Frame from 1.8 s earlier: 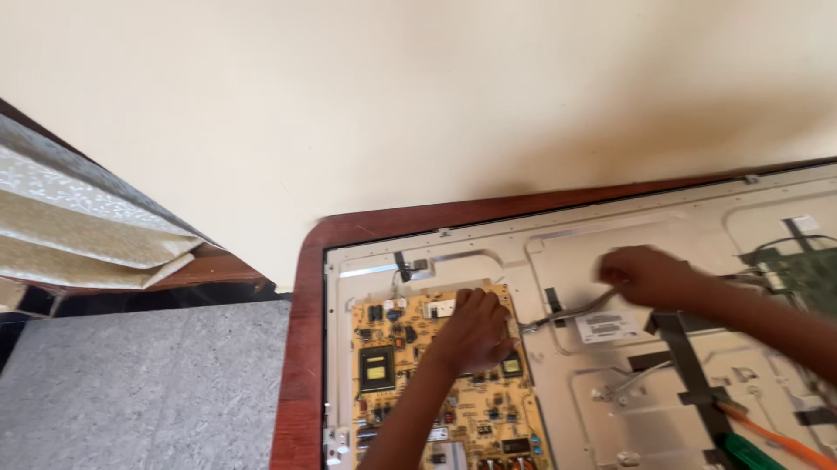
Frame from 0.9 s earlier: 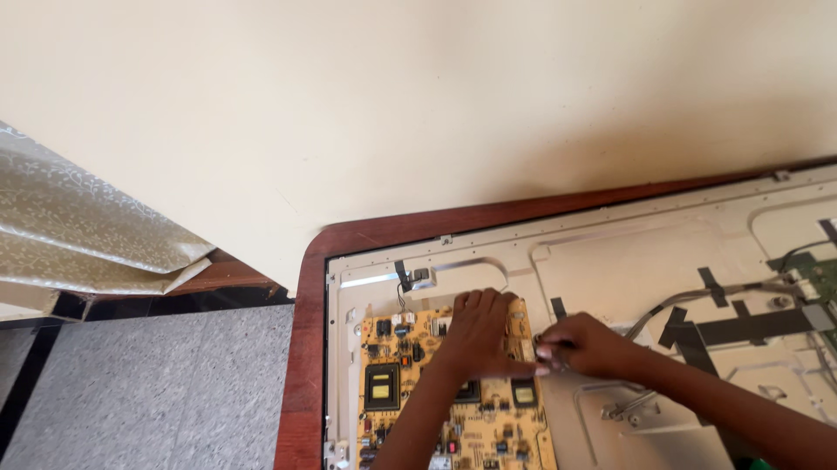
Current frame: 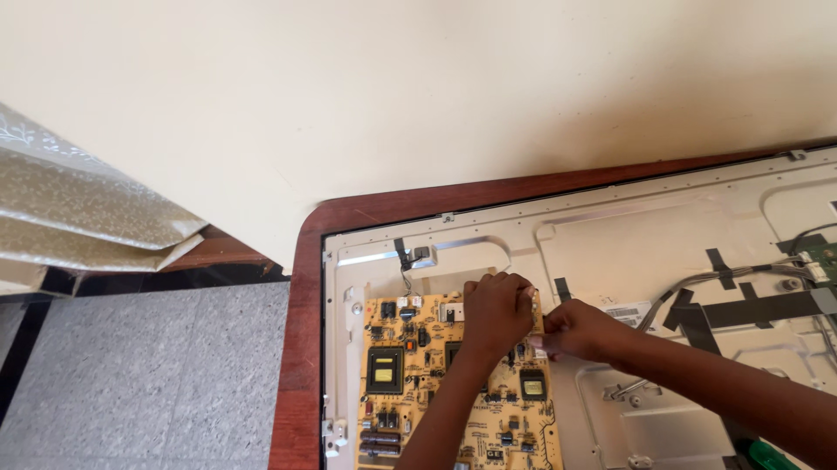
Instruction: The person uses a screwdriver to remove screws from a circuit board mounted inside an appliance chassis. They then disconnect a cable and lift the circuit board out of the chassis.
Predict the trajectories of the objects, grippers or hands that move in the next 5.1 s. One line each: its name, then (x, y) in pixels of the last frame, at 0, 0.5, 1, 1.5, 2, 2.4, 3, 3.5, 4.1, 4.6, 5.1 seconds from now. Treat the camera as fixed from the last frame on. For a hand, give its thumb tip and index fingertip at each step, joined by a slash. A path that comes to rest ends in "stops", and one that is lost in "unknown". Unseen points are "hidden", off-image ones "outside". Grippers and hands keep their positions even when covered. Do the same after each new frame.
yellow and green circuit board: (458, 396) (461, 386) (456, 385) (443, 382) (446, 382) (463, 379) (463, 364) (460, 350) (461, 357) stops
grey cable bundle with white connector: (664, 298) (662, 295) (667, 293) (675, 267) (668, 291) (628, 254) stops
short wire with small white plug: (411, 291) (411, 291) (411, 291) (411, 291) (411, 291) (411, 291) (411, 273) (412, 276) (413, 278) stops
left hand: (527, 289)/(526, 290) (534, 281)/(529, 284) (526, 281)/(524, 284) (505, 281)/(504, 282) (503, 288)/(504, 277) (388, 312)/(372, 291) (435, 303)/(385, 282) (423, 299)/(386, 285) stops
right hand: (531, 345)/(547, 356) (542, 334)/(554, 346) (550, 331)/(564, 351) (632, 310)/(629, 327) (599, 263)/(592, 271) (524, 207)/(524, 188) (407, 276)/(419, 273) (418, 282)/(422, 279) (421, 268)/(429, 274) (431, 270)/(434, 277) (440, 278)/(445, 278)

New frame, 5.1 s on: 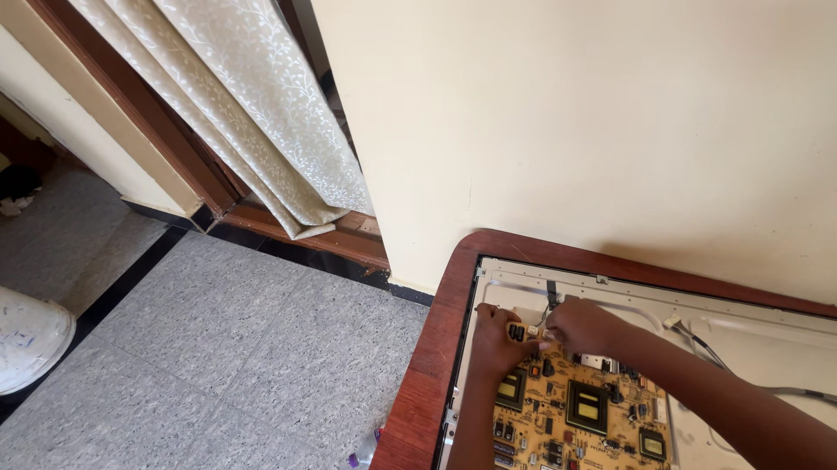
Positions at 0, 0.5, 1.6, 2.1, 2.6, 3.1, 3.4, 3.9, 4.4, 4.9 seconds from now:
yellow and green circuit board: (575, 420) (577, 420) (577, 417) (576, 420) (575, 424) (575, 423) (575, 423) (578, 423) (577, 420) (560, 445)
short wire with small white plug: (545, 326) (544, 328) (543, 328) (567, 314) hidden hidden hidden hidden (564, 314) (564, 314)
left hand: (546, 347)/(513, 323) (541, 348)/(515, 322) (547, 351)/(516, 325) (543, 349)/(513, 327) (544, 349)/(513, 329) (545, 350)/(512, 327) (533, 347)/(513, 324) (539, 350)/(517, 325) (545, 347)/(516, 324) (506, 301)/(499, 317)
right hand: (558, 338)/(562, 341) (546, 347)/(571, 346) (548, 343)/(573, 335) (573, 305)/(571, 309) (532, 337)/(542, 337) (536, 341)/(553, 336) (536, 342)/(553, 339) (533, 345)/(544, 341) (564, 278)/(558, 273) (642, 466)/(665, 452)

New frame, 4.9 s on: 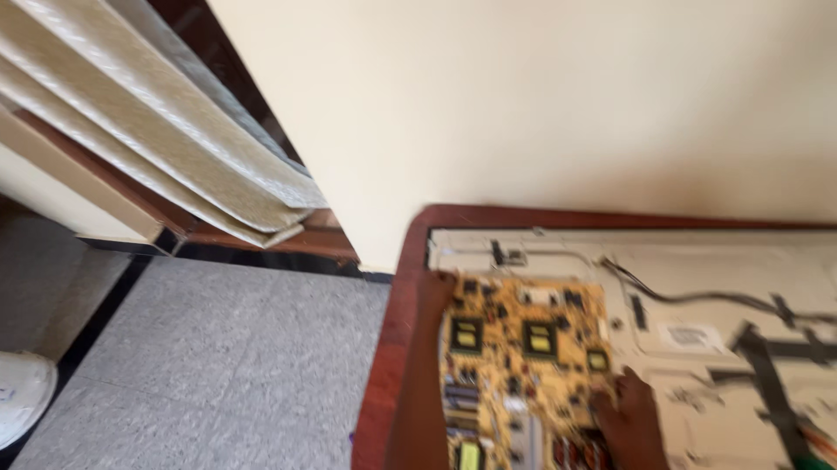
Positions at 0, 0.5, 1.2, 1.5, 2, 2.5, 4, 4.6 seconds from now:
yellow and green circuit board: (526, 379) (528, 370) (463, 440) outside (563, 455) outside (528, 443) (542, 452)
left hand: (462, 263)/(458, 279) (455, 223)/(445, 232) (362, 433)/(390, 429) outside outside outside (452, 463)/(436, 450) (442, 468)/(431, 457)
right hand: (596, 381)/(615, 367) (624, 387)/(624, 358) (552, 411)/(555, 370) outside outside outside outside (802, 425)/(781, 392)

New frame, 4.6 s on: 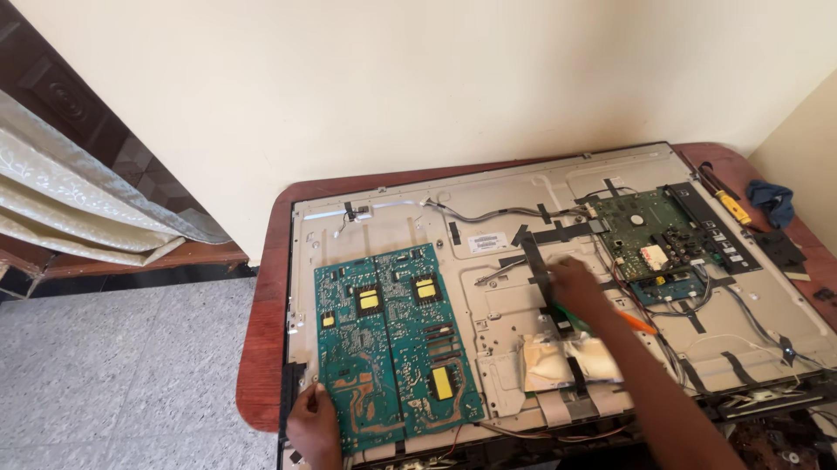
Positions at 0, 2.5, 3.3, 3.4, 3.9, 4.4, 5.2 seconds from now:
green-handled screwdriver: (575, 322) (575, 322) (580, 294) (579, 291) (595, 261) (594, 280) (594, 280)
orange-handled brush: (625, 319) (625, 319) (596, 294) (596, 292) (587, 263) (580, 278) (580, 278)
thin dark tool with white ends: hidden hidden hidden hidden hidden (620, 289) (474, 422)
left hand: (317, 377)/(309, 375) (291, 353)/(281, 349) (478, 395)/(480, 380) (476, 397)/(479, 382) (471, 392)/(470, 376) (348, 389)/(319, 376) (364, 394)/(330, 401)
right hand: (546, 276)/(534, 260) (758, 219)/(772, 216) (581, 303)/(589, 287) (576, 298)/(584, 287) (577, 261)/(593, 261) (608, 283)/(590, 285) (459, 422)/(457, 407)

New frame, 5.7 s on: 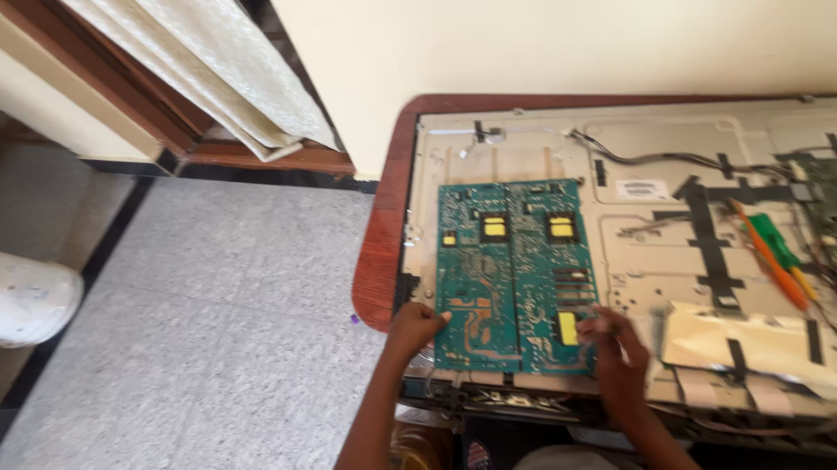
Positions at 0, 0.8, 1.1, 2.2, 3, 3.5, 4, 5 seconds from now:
thin dark tool with white ends: (599, 326) (664, 362) (654, 361) (627, 353) (582, 289) (561, 399) (595, 383) (496, 359)
left hand: (449, 317)/(433, 330) (422, 299)/(431, 314) (412, 301)/(425, 323) (461, 306)/(450, 286) (441, 315)/(417, 308) (553, 359)/(547, 364) (540, 361)/(525, 338) (433, 300)/(429, 309)
right hand: (596, 324)/(593, 310) (674, 346)/(717, 310) (639, 367)/(636, 355) (604, 337)/(607, 333) (555, 298)/(559, 310) (565, 411)/(561, 407) (561, 370)/(563, 365) (480, 356)/(480, 347)

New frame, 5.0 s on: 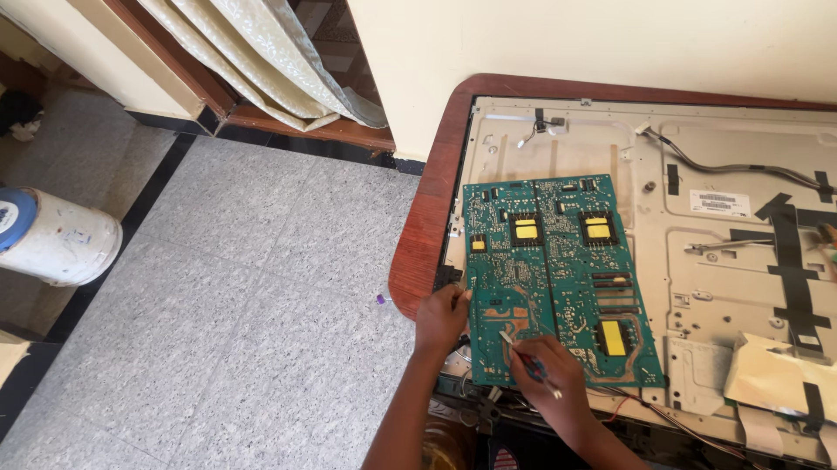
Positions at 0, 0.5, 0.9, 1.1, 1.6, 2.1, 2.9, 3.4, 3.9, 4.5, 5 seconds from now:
thin dark tool with white ends: (531, 364) (546, 356) (544, 364) (540, 362) (542, 362) (540, 356) (548, 363) (548, 366) (547, 366) stops
left hand: (468, 293)/(463, 301) (467, 296)/(465, 296) (471, 297)/(469, 277) stops
right hand: (513, 359)/(515, 349) (531, 347)/(537, 345) (526, 355)/(530, 347) (523, 354)/(528, 345) (526, 355)/(530, 348) (526, 350)/(531, 345) (534, 353)/(541, 345) (531, 360)/(536, 346) (532, 357)/(535, 344) (537, 360)/(539, 341) (524, 358)/(532, 346)

